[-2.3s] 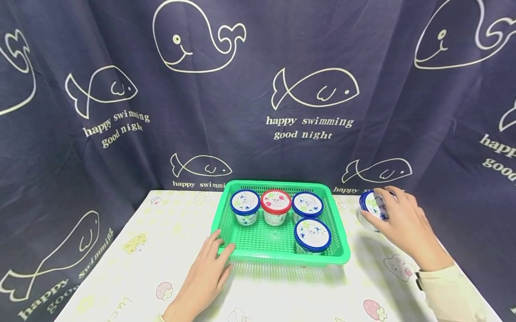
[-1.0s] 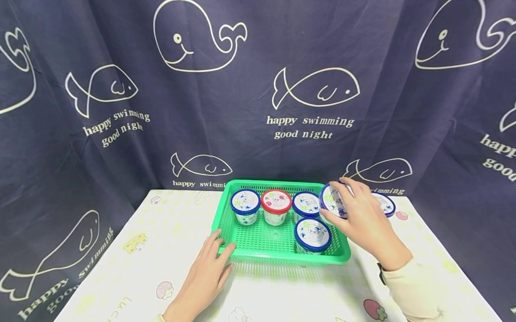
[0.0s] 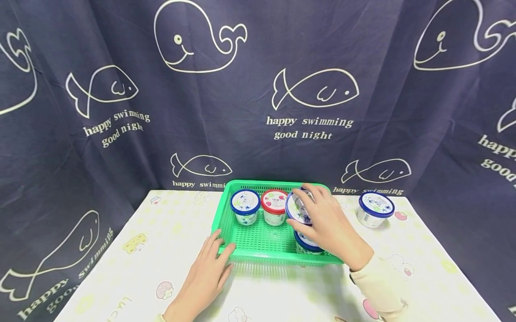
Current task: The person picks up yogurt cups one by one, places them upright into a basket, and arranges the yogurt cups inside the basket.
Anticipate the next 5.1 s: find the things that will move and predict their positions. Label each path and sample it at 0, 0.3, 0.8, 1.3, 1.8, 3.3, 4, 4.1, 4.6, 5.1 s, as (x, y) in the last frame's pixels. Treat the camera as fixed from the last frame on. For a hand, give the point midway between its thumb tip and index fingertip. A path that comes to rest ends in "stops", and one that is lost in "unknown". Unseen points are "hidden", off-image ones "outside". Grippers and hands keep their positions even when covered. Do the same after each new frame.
blue-lidded yogurt cup: (301, 209) (290, 213) (278, 220) (274, 225) (274, 231) stops
right hand: (295, 207) (284, 209) (272, 215) (268, 219) (266, 228) (271, 229) (294, 216) (298, 213) (318, 203) (338, 199)

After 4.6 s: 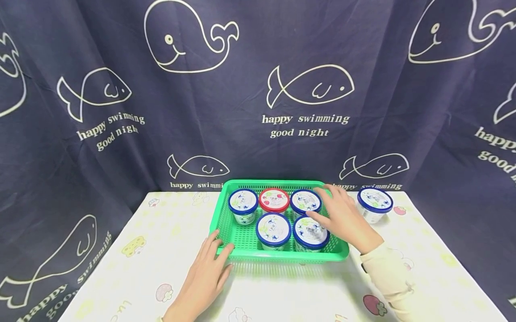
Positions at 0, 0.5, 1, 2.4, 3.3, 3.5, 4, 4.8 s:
blue-lidded yogurt cup: (374, 205) (374, 205) (374, 205) (370, 201) (370, 200) (369, 201) (368, 203) (359, 187)
right hand: (316, 201) (335, 196) (348, 193) (364, 194) (368, 193) (368, 195) (367, 194) (356, 182)

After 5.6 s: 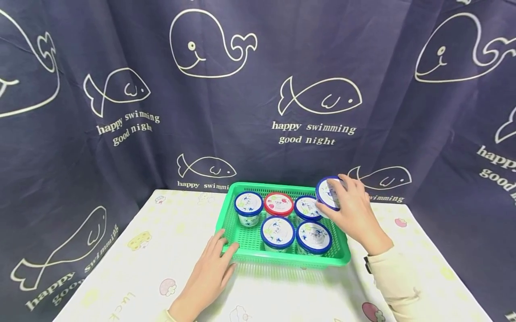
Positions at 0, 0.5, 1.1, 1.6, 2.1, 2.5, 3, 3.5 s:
blue-lidded yogurt cup: (331, 195) (301, 198) (270, 207) (248, 213) (244, 220) (242, 224) (243, 226) (242, 231)
left hand: (242, 256) (242, 256) (242, 256) (242, 256) (243, 258) (241, 257) (240, 256) (241, 270)
right hand: (328, 194) (297, 198) (264, 208) (243, 213) (238, 220) (237, 224) (238, 224) (236, 230)

